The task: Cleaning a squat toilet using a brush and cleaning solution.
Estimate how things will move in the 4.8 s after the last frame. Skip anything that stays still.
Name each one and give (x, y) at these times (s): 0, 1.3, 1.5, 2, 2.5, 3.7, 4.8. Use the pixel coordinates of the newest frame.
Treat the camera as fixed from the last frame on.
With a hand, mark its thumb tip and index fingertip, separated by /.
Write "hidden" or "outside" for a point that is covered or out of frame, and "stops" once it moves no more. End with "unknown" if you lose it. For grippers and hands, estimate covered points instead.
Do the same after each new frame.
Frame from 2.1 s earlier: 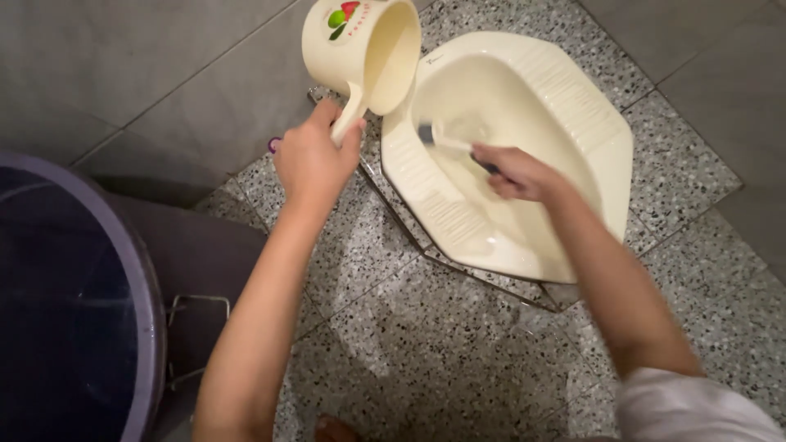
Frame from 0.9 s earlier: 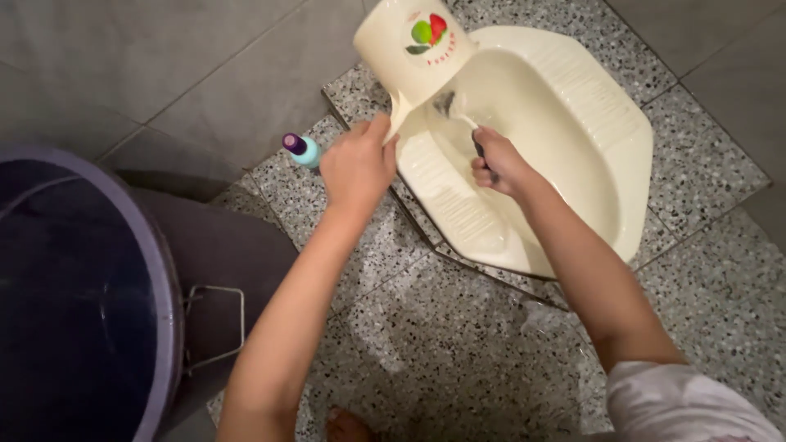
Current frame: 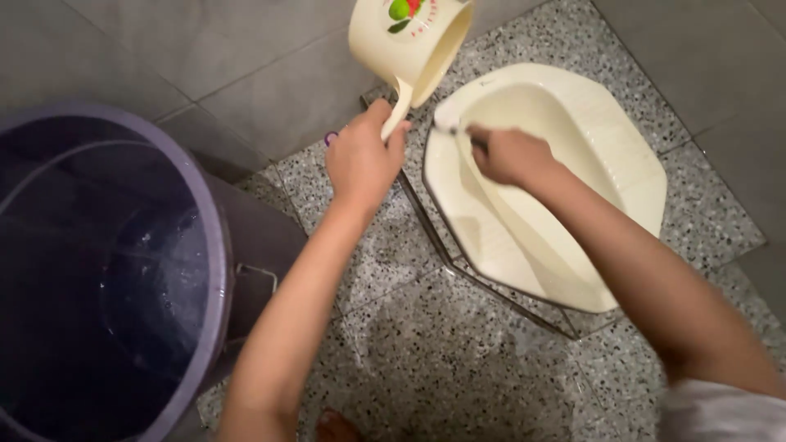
cream plastic water dipper: (408, 44) (395, 24) (410, 29) (408, 34) (409, 50) (413, 53) (142, 241)
white scrub brush with dark handle: (459, 130) (472, 99) (570, 80) (523, 101) (499, 105) (582, 104) (658, 166)
left hand: (405, 123)/(388, 125) (400, 116)/(381, 120) (411, 117)/(395, 120) (409, 119)/(392, 121) (409, 124)/(389, 126) (405, 129)/(386, 128) (149, 268)/(143, 262)
right hand: (473, 148)/(467, 133) (502, 136)/(501, 104) (549, 117)/(562, 89) (522, 145)/(539, 115) (503, 137)/(516, 109) (589, 131)/(604, 105) (665, 199)/(688, 177)

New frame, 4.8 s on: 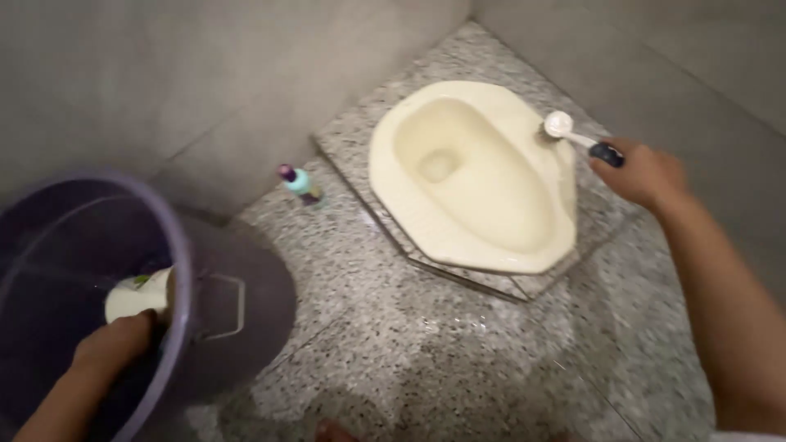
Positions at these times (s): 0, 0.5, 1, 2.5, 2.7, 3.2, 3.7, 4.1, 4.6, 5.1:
cream plastic water dipper: (141, 298) hidden hidden (517, 116) (516, 109) (502, 104) (499, 98) (502, 91) (499, 80) (498, 86)
white scrub brush with dark handle: (582, 140) (602, 142) (565, 160) (577, 155) (578, 148) (571, 141) (584, 157) (583, 144) (589, 128) (573, 101)
right hand: (594, 166)/(610, 145) (606, 167)/(616, 156) (581, 179)/(585, 167) (597, 164)/(593, 154) (596, 167)/(589, 156) (600, 150)/(588, 137) (600, 161)/(590, 145) (601, 150)/(590, 132) (603, 131)/(592, 122) (589, 116)/(584, 105)

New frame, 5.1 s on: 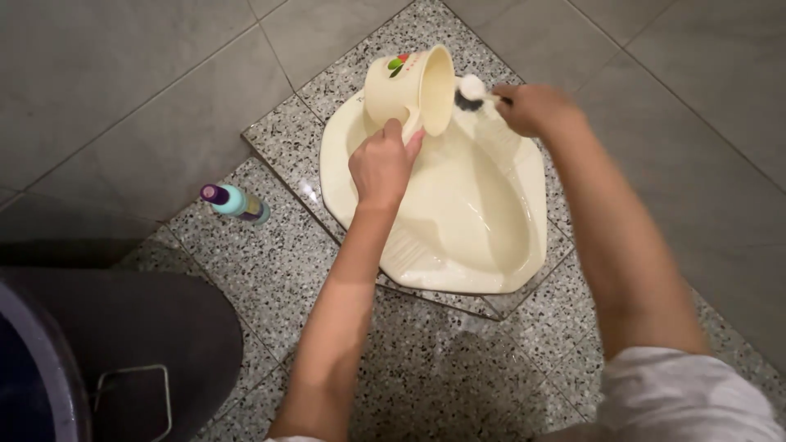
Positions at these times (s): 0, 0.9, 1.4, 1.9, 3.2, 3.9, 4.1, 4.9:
cream plastic water dipper: (410, 91) (445, 97) (454, 88) (455, 90) (450, 101) (452, 100) (457, 105) (421, 104)
white scrub brush with dark handle: (488, 96) (487, 136) (486, 166) (480, 193) (504, 201) (505, 193) (488, 163) (486, 219)
left hand: (422, 136)/(397, 138) (443, 163)/(423, 160) (446, 158)/(426, 153) (448, 164)/(430, 154) (443, 166)/(425, 156) (450, 166)/(431, 157) (448, 170)/(431, 159) (419, 168)/(399, 159)
right hand: (504, 111)/(498, 98) (500, 151)/(493, 134) (495, 176)/(487, 158) (486, 204)/(483, 186) (518, 218)/(505, 197) (518, 219)/(511, 198) (502, 192)/(495, 171) (498, 232)/(493, 213)

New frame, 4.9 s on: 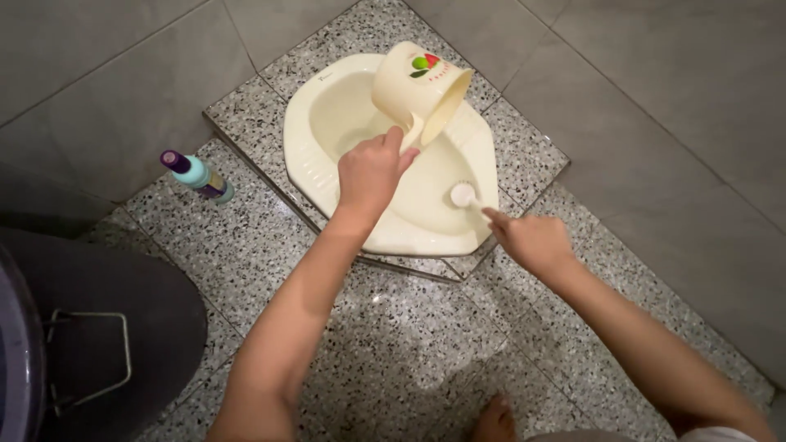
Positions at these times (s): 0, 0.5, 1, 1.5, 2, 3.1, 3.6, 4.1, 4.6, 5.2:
cream plastic water dipper: (420, 92) (423, 94) (408, 81) (83, 83) outside hidden (231, 247) (349, 200) (327, 138) (302, 151)
white scrub brush with dark handle: (479, 210) (486, 189) (507, 166) (462, 161) (454, 175) (497, 186) (471, 208) (416, 173) (427, 187) (436, 211)
left hand: (417, 155)/(397, 145) (416, 157)/(396, 149) (390, 165)/(375, 155) (73, 203)/outside outside unknown
right hand: (490, 222)/(486, 204) (499, 204)/(494, 188) (519, 192)/(518, 173) (472, 197)/(477, 159) (467, 209)/(474, 176) (505, 216)/(508, 192) (483, 232)/(479, 212) (429, 191)/(433, 191) (444, 199)/(440, 194) (448, 213)/(439, 202)

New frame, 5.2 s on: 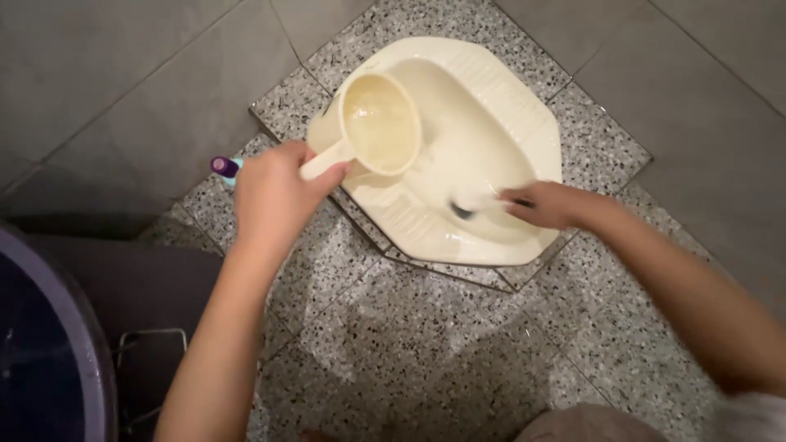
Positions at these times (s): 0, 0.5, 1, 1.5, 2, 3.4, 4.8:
cream plastic water dipper: (366, 126) (341, 133) (333, 119) (336, 113) (340, 120) (445, 156) (386, 113)
white scrub brush with dark handle: (491, 203) (520, 215) (449, 167) (430, 148) (432, 169) (505, 226) (447, 248)
left hand: (348, 167)/(313, 167) (329, 175)/(287, 163) (321, 169)/(281, 159) (324, 166)/(286, 157) (332, 173)/(297, 167) (425, 202)/(403, 188) (345, 174)/(308, 160)
right hand: (506, 207)/(496, 194) (536, 213)/(519, 203) (462, 167)/(443, 162) (441, 153)/(431, 146) (440, 176)/(434, 163) (518, 251)/(511, 225) (461, 272)/(455, 238)

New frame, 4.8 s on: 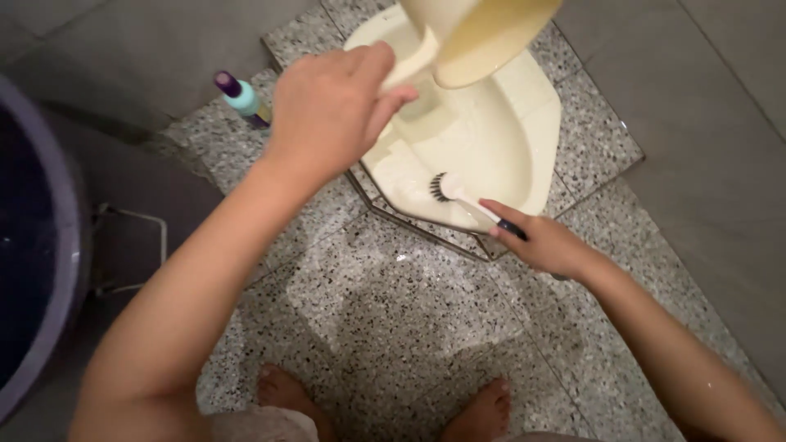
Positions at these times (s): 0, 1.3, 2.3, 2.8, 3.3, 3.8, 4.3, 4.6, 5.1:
cream plastic water dipper: (473, 34) (141, 256) (166, 251) (172, 252) (181, 263) (180, 252) (182, 249) (184, 249) (181, 256)
white scrub brush with dark handle: (476, 207) (356, 85) (337, 53) (434, 5) (458, 33) (416, 74) (395, 113) (400, 134) (422, 188)
left hand: (414, 97)/(381, 75) (113, 296)/(92, 305) (172, 309)/(148, 306) (179, 317)/(154, 307) (190, 309)/(168, 293) (179, 314)/(159, 298) (185, 309)/(160, 290) (183, 313)/(163, 288) (180, 326)/(157, 296)
right hand: (489, 232)/(485, 200) (372, 106)/(366, 93) (355, 52)/(346, 45) (442, 31)/(455, 49) (489, 37)/(503, 54) (445, 66)/(459, 75) (420, 127)/(411, 105) (421, 144)/(413, 121) (446, 206)/(428, 182)

